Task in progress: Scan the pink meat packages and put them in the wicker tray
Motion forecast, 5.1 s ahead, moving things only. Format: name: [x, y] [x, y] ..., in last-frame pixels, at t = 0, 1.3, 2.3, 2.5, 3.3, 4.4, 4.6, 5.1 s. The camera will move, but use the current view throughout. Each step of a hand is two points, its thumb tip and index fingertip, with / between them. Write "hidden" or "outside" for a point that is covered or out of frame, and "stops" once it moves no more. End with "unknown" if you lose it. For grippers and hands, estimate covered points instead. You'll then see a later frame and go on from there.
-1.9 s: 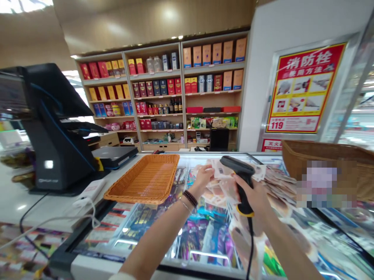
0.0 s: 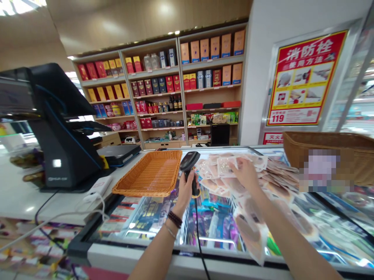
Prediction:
black barcode scanner: [189, 166] [205, 174] [189, 172] [190, 171] [206, 177] [205, 177] [204, 177] [182, 171]
pink meat package: [235, 186] [235, 186] [222, 205] [219, 196] [223, 165] [223, 165] [223, 165] [216, 161]
left hand: [195, 169]/[194, 172] [209, 178]/[207, 186] [193, 173]/[193, 178] [194, 170]/[193, 176] [209, 179]/[205, 186] [209, 181]/[204, 186] [208, 181]/[203, 186] [184, 172]/[181, 181]
right hand: [229, 162]/[233, 161] [311, 169]/[323, 160] [224, 204]/[227, 199] [216, 186]/[222, 186] [225, 162]/[226, 166] [226, 162]/[226, 165] [227, 162]/[227, 165] [220, 158]/[223, 160]

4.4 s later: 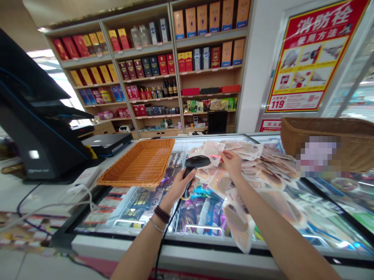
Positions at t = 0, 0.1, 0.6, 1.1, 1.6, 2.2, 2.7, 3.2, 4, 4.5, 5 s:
black barcode scanner: [194, 166] [193, 165] [168, 161] [119, 165] [131, 167] [180, 156] [193, 160] [187, 159] [190, 160] [196, 163] [192, 160]
pink meat package: [234, 145] [234, 145] [234, 145] [234, 145] [234, 145] [234, 145] [234, 145] [214, 158] [215, 148] [213, 153] [211, 151]
pink meat package: [213, 153] [213, 153] [205, 149] [150, 156] [151, 165] [156, 163] stops
left hand: [198, 170]/[194, 175] [197, 170]/[193, 175] [169, 162]/[169, 170] [124, 164]/[126, 174] [135, 166]/[136, 176] [185, 155]/[183, 163] [199, 161]/[195, 169] [193, 160]/[190, 168] [195, 162]/[192, 169] [200, 167]/[194, 173] [196, 163]/[191, 170]
right hand: [219, 150]/[219, 152] [219, 150]/[220, 152] [212, 145]/[215, 148] [156, 154]/[160, 153] [167, 156]/[164, 156] [230, 143]/[229, 138] [218, 158]/[221, 159] [212, 157]/[217, 153] [218, 145]/[220, 147] [217, 147]/[218, 147] [215, 143]/[217, 146]

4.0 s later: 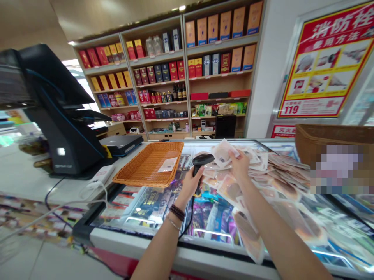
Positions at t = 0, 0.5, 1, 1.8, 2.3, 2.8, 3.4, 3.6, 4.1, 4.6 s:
black barcode scanner: [200, 163] [207, 167] [202, 164] [130, 167] [152, 163] [191, 160] [206, 168] [206, 167] [201, 163] [147, 154]
pink meat package: [225, 152] [224, 158] [221, 156] [152, 168] [161, 171] stops
pink meat package: hidden hidden hidden hidden [199, 165] [212, 160] [219, 157] [220, 157] [220, 155] [187, 145]
left hand: [206, 166]/[201, 173] [211, 171]/[204, 177] [207, 167]/[201, 173] [135, 165]/[135, 176] [157, 162]/[156, 172] [198, 161]/[193, 169] [210, 172]/[205, 178] [211, 173]/[205, 179] [206, 167]/[200, 174] [153, 154]/[152, 166]
right hand: [228, 150]/[229, 152] [227, 152]/[228, 152] [225, 148]/[227, 151] [163, 158]/[161, 157] [196, 149]/[192, 147] [210, 160]/[216, 160] [224, 154]/[226, 158] [225, 154]/[226, 158] [225, 151]/[227, 156] [193, 144]/[197, 144]

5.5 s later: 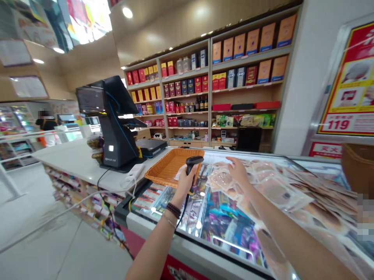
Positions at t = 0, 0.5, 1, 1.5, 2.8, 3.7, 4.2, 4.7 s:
black barcode scanner: [192, 164] [218, 168] [216, 170] [216, 171] [225, 171] [181, 155] [167, 165] [202, 161]
pink meat package: [195, 164] [186, 170] [186, 170] [186, 170] [186, 170] hidden hidden hidden
pink meat package: [221, 177] [221, 177] [232, 176] [231, 174] [244, 174] [210, 156] [185, 169] [184, 170]
left hand: [198, 164]/[193, 173] [225, 169]/[217, 176] [221, 173]/[216, 180] [222, 174]/[217, 181] [229, 175]/[223, 181] [186, 155]/[184, 165] [172, 163]/[169, 173] [208, 161]/[203, 170]
right hand: [229, 165]/[224, 158] [238, 173]/[240, 173] [235, 173]/[237, 174] [232, 173]/[234, 176] [254, 165]/[257, 171] [218, 151]/[223, 153] [193, 166]/[191, 160] [251, 163]/[249, 159]

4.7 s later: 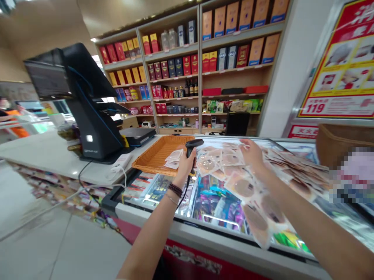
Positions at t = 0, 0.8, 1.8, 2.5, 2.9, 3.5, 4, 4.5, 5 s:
black barcode scanner: [192, 147] [217, 156] [220, 155] [187, 142] [152, 149] [162, 149] [207, 146] [217, 156] [217, 154]
pink meat package: [230, 158] [235, 154] [236, 157] [222, 143] [178, 149] [174, 156] stops
pink meat package: hidden hidden hidden hidden hidden hidden [258, 173] [259, 173] [243, 160]
left hand: [199, 146]/[193, 156] [224, 159]/[217, 166] [226, 159]/[219, 166] [192, 143]/[189, 153] [158, 147]/[157, 157] [168, 147]/[165, 157] [214, 148]/[209, 156] [223, 157]/[218, 165] [222, 156]/[217, 164]
right hand: [240, 146]/[238, 142] [242, 153]/[248, 147] [244, 152]/[246, 149] [230, 139]/[235, 139] [188, 143]/[189, 141] [203, 148]/[201, 141] [253, 155]/[259, 150] [252, 158]/[259, 161] [257, 142]/[257, 148]

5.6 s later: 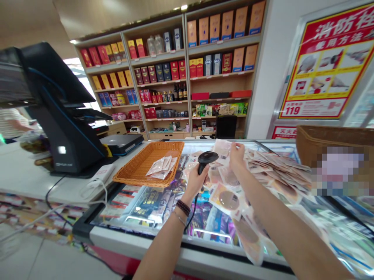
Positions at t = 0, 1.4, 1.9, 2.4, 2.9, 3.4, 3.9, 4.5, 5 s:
black barcode scanner: [206, 160] [169, 150] [128, 166] [137, 160] [188, 155] [202, 163] [214, 168] [215, 168] [181, 151]
pink meat package: [224, 152] [200, 144] [153, 168] [152, 171] stops
pink meat package: hidden hidden hidden hidden [229, 174] [232, 163] [230, 157] [230, 155] [217, 143]
left hand: [210, 164]/[205, 171] [174, 152]/[172, 162] [133, 164]/[134, 174] [144, 158]/[143, 169] [194, 156]/[190, 164] [207, 166]/[203, 174] [217, 174]/[211, 178] [219, 176]/[213, 179] [185, 154]/[183, 162]
right hand: [234, 139]/[234, 144] [211, 134]/[213, 138] [164, 150]/[166, 151] unknown

